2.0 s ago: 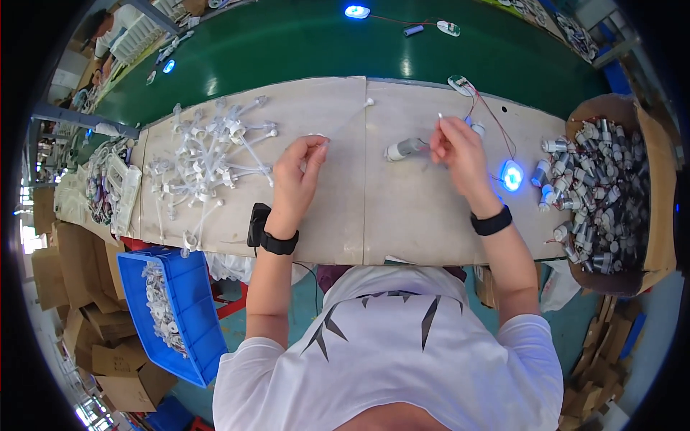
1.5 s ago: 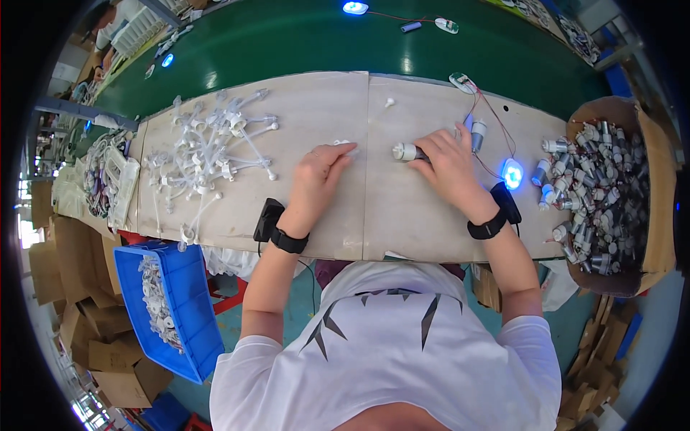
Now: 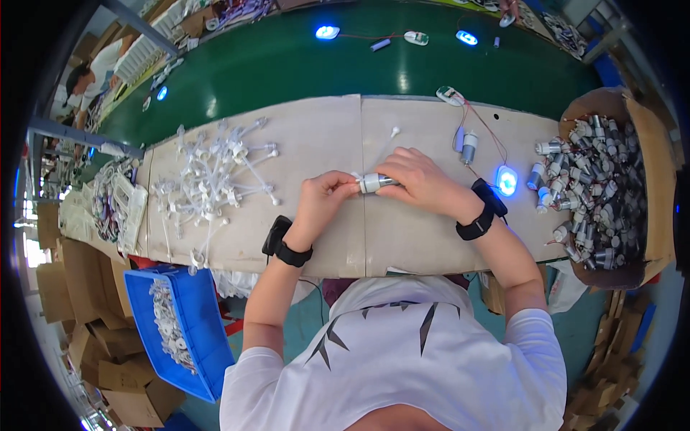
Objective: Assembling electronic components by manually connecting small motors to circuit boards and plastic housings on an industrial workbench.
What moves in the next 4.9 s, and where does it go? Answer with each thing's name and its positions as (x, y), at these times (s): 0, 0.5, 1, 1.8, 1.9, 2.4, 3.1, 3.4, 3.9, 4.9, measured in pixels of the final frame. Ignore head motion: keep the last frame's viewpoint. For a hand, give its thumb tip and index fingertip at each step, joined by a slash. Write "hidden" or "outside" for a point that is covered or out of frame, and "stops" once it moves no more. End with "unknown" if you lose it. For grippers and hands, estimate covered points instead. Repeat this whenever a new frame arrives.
silver pump motor with white cap: (374, 182) (372, 171) (355, 166) (358, 157) (358, 159) (351, 166) (348, 146) (354, 153) hidden hidden
clear tube with white valve: (357, 177) (351, 173) (328, 178) (330, 183) (330, 184) (324, 190) (335, 170) (337, 172) (335, 174) (318, 178)
circuit board in white housing with wired blue light: (416, 38) (416, 38) (416, 38) (416, 38) outside outside (343, 45) (344, 71) (341, 80) (351, 88)
left hand: (354, 184)/(354, 181) (362, 183)/(361, 180) (349, 184)/(347, 186) (375, 41)/(376, 26) (381, 43)/(384, 26) (379, 43)/(375, 30) (325, 80)/(328, 75) (340, 102)/(336, 91) (328, 101)/(337, 103) (331, 105)/(334, 99)
right hand: (385, 192)/(379, 175) (386, 181)/(378, 165) (385, 136)/(383, 146) (374, 97)/(371, 97) (374, 98)/(371, 98) (373, 98)/(365, 100) (348, 95)/(347, 96) (349, 100)/(350, 98) (347, 104)/(349, 103) (350, 104)/(350, 104)

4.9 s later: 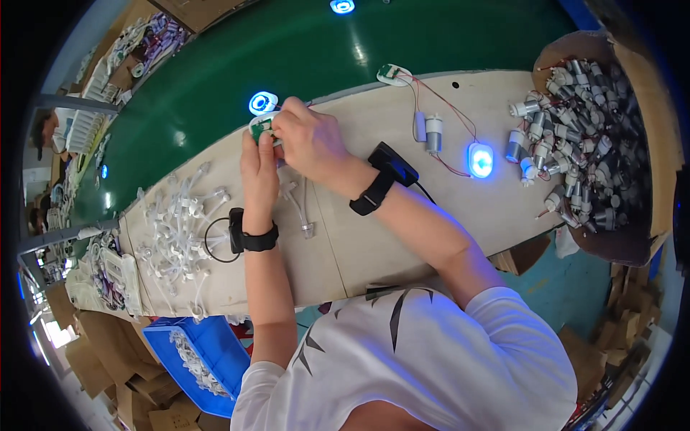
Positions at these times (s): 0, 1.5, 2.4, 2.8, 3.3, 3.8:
clear tube with white valve: (289, 191) hidden (151, 140) stops
circuit board in white housing with wired blue light: (265, 128) (189, 77) (152, 128) stops
clear tube with white valve: hidden hidden hidden hidden (207, 205) (130, 202)
bunch of silver pump motors: hidden (519, 153) (518, 169) (512, 170) (319, 158) (326, 151)
left hand: (267, 131)/(270, 121) (179, 87)/(167, 87) (244, 230)/(235, 220) (235, 244)/(219, 237) (219, 224)/(217, 209) (111, 199)/(113, 177)
right hand: (284, 126)/(284, 127) (501, 167)/(513, 131) (513, 184)/(520, 150) (513, 178)/(511, 121) (349, 200)/(315, 199) (386, 163)/(370, 142)

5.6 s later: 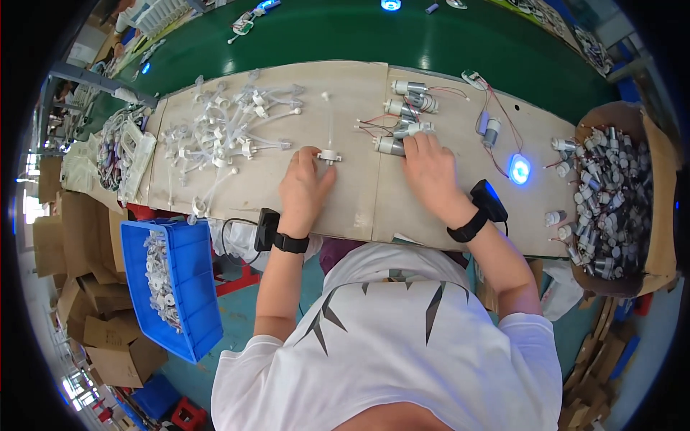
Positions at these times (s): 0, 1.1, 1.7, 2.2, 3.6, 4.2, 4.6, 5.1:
silver pump motor with white cap: (390, 145) (390, 168) (377, 162) (372, 163) (360, 169) (335, 148) (319, 135) (332, 143)
clear tube with white valve: (329, 156) (310, 156) (345, 163) (342, 167) (341, 181) (339, 181) (338, 166) (347, 158)
left hand: (330, 168)/(314, 155) (296, 157)/(295, 147) (342, 170)/(344, 156) (340, 172)/(341, 160) (339, 177)/(338, 170) (329, 166)/(328, 146) (315, 152)/(318, 135) (329, 162)/(329, 143)
right hand: (409, 163)/(409, 146) (399, 180)/(395, 165) (370, 174)/(366, 150) (370, 172)/(362, 149) (366, 180)/(357, 164) (338, 162)/(317, 144) (360, 138)/(353, 101) (360, 121)/(353, 112)

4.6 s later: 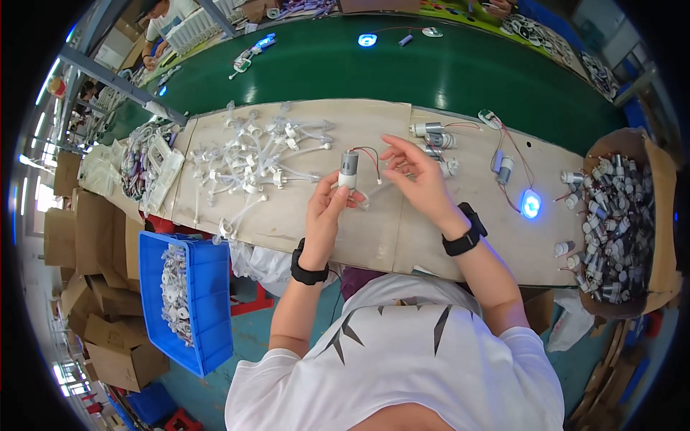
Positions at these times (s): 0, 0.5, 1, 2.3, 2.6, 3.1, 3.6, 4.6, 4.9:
silver pump motor with white cap: (348, 170) (360, 179) (373, 190) (375, 200) (367, 187) (370, 193) hidden hidden (344, 154)
clear tube with white valve: (364, 200) (371, 193) (353, 223) (353, 227) (356, 213) (363, 206) (360, 206) (358, 204) (357, 188)
circuit board in white housing with wired blue light: (432, 31) (432, 31) (432, 31) (372, 38) (359, 123) (358, 142) (361, 147) (359, 152) (326, 102)
left hand: (345, 186)/(347, 170) (357, 196)/(358, 178) (363, 202)/(367, 189) (379, 43)/(365, 41) (355, 116)/(356, 123) (355, 140)/(356, 143) (364, 154)/(356, 145) (365, 159)/(361, 149) (329, 103)/(325, 104)
right hand: (387, 175)/(382, 140) (389, 160)/(382, 151) (395, 148)/(385, 146) (384, 172)/(384, 170) (372, 143)/(372, 140) (372, 149)/(373, 148) (377, 152)/(378, 148) (376, 153)/(377, 151) (399, 167)/(399, 156)

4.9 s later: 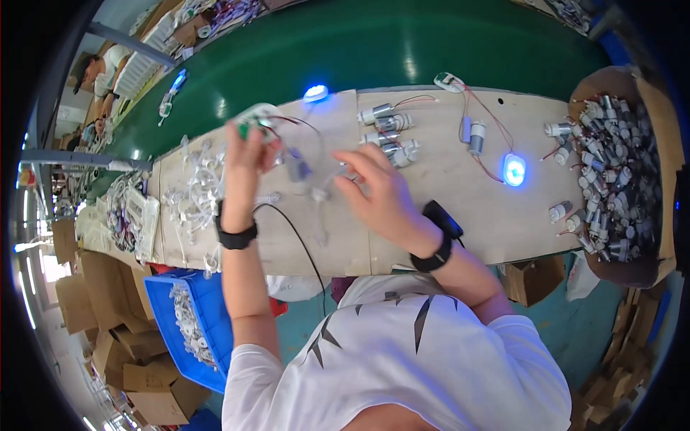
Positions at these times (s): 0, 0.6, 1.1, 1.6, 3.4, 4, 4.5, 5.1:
silver pump motor with white cap: (295, 165) (237, 120) (191, 86) stops
clear tube with white valve: (319, 195) (244, 152) (184, 117) stops
circuit board in white housing with wired blue light: (257, 122) (252, 34) (213, 109) stops
silver pump motor with white cap: hidden hidden hidden (378, 162) (383, 212) (380, 233) (369, 203) (369, 208)
clear tube with white valve: hidden hidden hidden (264, 203) (328, 196) (331, 214) (329, 218) (334, 224)
left hand: (258, 123)/(258, 123) (242, 39)/(241, 38) (231, 175)/(230, 168) (274, 204)/(267, 188) (308, 213)/(303, 192) (323, 204)/(324, 200) (319, 205)/(324, 197) (322, 216)/(324, 211)
right hand: (347, 171)/(344, 159) (558, 191)/(560, 184) (361, 182)/(359, 180) (340, 193)/(342, 187) (409, 214)/(391, 191) (387, 236)/(379, 221) (365, 213)/(365, 192) (370, 215)/(368, 196)

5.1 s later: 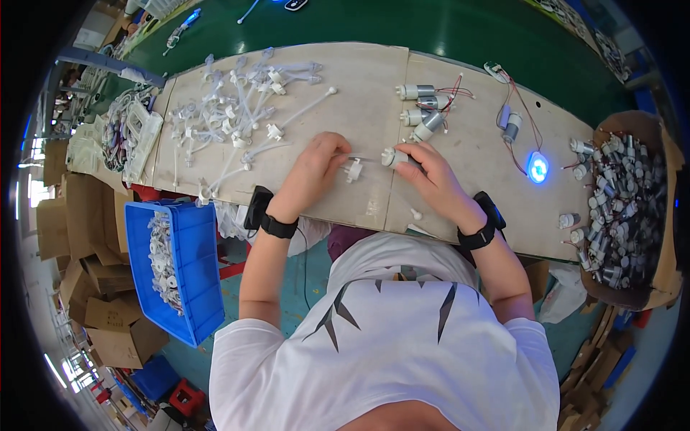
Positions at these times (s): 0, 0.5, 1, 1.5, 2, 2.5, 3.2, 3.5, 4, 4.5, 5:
silver pump motor with white cap: (400, 159) (388, 159) (387, 165) (382, 170) (388, 167) (383, 151) (384, 153) (385, 154) (385, 154) (385, 154) hidden
clear tube with white valve: (354, 170) (358, 177) (357, 177) (364, 177) (376, 171) (363, 143) (378, 165) stops
silver pump motor with white cap: (428, 126) (428, 126) (428, 126) (428, 126) (428, 126) (428, 126) (432, 130) (421, 94) (387, 73) (401, 106) (409, 130)
bunch of silver pump motors: (419, 103) (419, 103) (419, 103) (419, 103) (419, 103) (419, 103) (419, 103) (431, 115) (435, 113) (435, 111) (434, 107)
left hand: (344, 160)/(348, 155) (360, 162)/(365, 155) (363, 167)/(361, 164) (359, 169)/(358, 165) (364, 165)/(363, 158) (356, 137)/(360, 133) (429, 141)/(423, 117) (419, 97)/(421, 98) (385, 79)/(380, 73) (403, 110)/(398, 90) (403, 141)/(395, 109)
right hand: (398, 168)/(398, 149) (386, 168)/(386, 151) (388, 175)/(386, 157) (377, 181)/(377, 163) (381, 177)/(382, 159) (450, 95)/(458, 92) (472, 136)/(478, 112) (444, 126)/(459, 97) (464, 123)/(470, 104) (422, 89)/(411, 81) (443, 125)/(457, 95)

